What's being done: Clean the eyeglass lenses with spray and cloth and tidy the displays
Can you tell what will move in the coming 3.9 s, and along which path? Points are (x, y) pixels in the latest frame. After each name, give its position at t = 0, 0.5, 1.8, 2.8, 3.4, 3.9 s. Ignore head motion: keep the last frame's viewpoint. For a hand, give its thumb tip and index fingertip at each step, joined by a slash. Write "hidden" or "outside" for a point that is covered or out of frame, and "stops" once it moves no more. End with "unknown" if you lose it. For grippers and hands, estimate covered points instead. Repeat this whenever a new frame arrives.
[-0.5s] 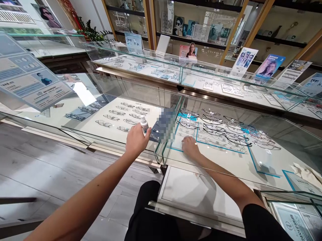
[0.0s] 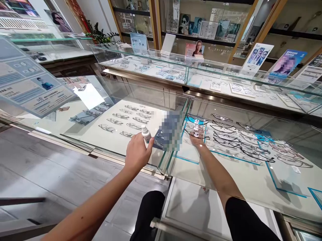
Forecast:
small white spray bottle: (146, 136) (146, 136) (144, 137) (148, 140) (152, 138) (153, 137)
white display case drawer: (206, 213) (206, 213) (206, 213) (206, 213) (211, 206) (211, 190)

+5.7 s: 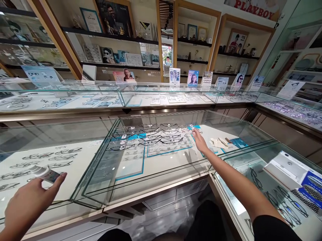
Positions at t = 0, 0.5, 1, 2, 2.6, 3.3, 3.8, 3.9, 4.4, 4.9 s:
clear-framed eyeglasses: (193, 132) (194, 133) (195, 132) (141, 122) (138, 125) (139, 125) (141, 123) (142, 122) stops
right hand: (193, 133)/(192, 129) (195, 134)/(194, 131) (195, 133)/(193, 128) (153, 113)/(145, 118) (151, 114)/(143, 121) (143, 124)/(144, 125) (142, 126)/(144, 128) (143, 124)/(145, 127) (144, 123)/(145, 125) (147, 124)/(148, 126)

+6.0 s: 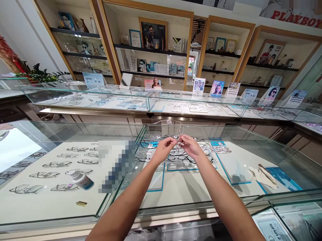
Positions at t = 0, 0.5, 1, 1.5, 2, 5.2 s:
small white spray bottle: (82, 180) (82, 180) (82, 180) (84, 180) (100, 182) (101, 179)
clear-framed eyeglasses: (177, 135) (177, 136) (192, 128) (191, 134) (239, 195) (281, 227)
left hand: (177, 141)/(176, 145) (171, 137)/(170, 139) (155, 151)/(155, 151) (97, 175)/(77, 175) (120, 178)/(114, 182) (117, 177)/(110, 180)
right hand: (182, 137)/(182, 139) (187, 133)/(186, 133) (190, 133)/(192, 132) (189, 141)/(190, 140) (233, 199)/(229, 195) (288, 226)/(274, 220)

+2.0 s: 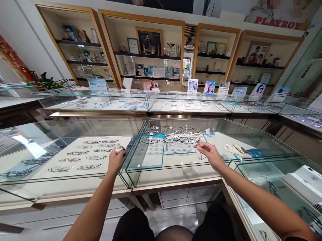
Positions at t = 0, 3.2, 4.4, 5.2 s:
clear-framed eyeglasses: (202, 147) (220, 157) (258, 134) (256, 134)
left hand: (131, 148)/(127, 152) (128, 149)/(124, 152) (225, 144)/(226, 140) unknown
right hand: (197, 148)/(198, 149) (221, 154)/(219, 156) (260, 134)/(257, 135) (259, 133)/(254, 134)

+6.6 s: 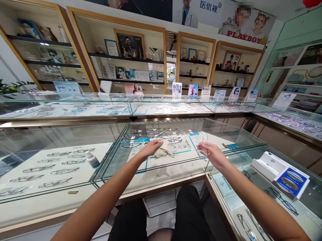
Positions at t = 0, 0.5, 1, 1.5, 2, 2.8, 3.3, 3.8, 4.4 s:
clear-framed eyeglasses: (203, 144) (167, 134) (152, 120) (151, 123) (150, 127) (149, 129) (149, 129) (149, 127) (150, 127)
cream cleaning cloth: (164, 149) (155, 139) (145, 119) (146, 121) (145, 124) (145, 125) (144, 124) (143, 123) (146, 124)
left hand: (166, 143)/(161, 147) (154, 134)/(151, 137) (145, 118)/(147, 121) (149, 122)/(151, 121) (148, 123)/(150, 125) (149, 125)/(150, 127) (145, 123)/(149, 128) (149, 126)/(150, 125) (149, 125)/(151, 126)
right hand: (201, 144)/(200, 146) (170, 134)/(170, 137) (151, 122)/(152, 125) (150, 126)/(152, 129) (147, 129)/(146, 130) (147, 130)/(148, 134) (147, 131)/(147, 133) (148, 129)/(148, 132) (149, 128)/(149, 130)

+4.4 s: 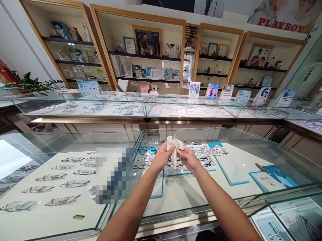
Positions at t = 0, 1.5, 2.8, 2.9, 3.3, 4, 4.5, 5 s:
clear-framed eyeglasses: (177, 147) (177, 148) (176, 146) (177, 146) (183, 141) stops
cream cleaning cloth: (174, 148) (173, 148) (171, 146) (169, 145) (180, 154) (178, 156) (177, 157) (180, 155)
left hand: (175, 145)/(176, 143) (175, 145)/(176, 144) (168, 139)/(172, 141) (167, 139)/(171, 140) (181, 148)/(185, 151) (182, 149)/(182, 150) (181, 148)/(182, 146) (183, 151)/(185, 148)
right hand: (176, 151)/(174, 151) (176, 152)/(174, 152) (178, 150)/(178, 152) (183, 146)/(182, 148) (186, 144)/(185, 146) (182, 147)/(181, 146) (181, 147)/(180, 148) (185, 144)/(184, 144)

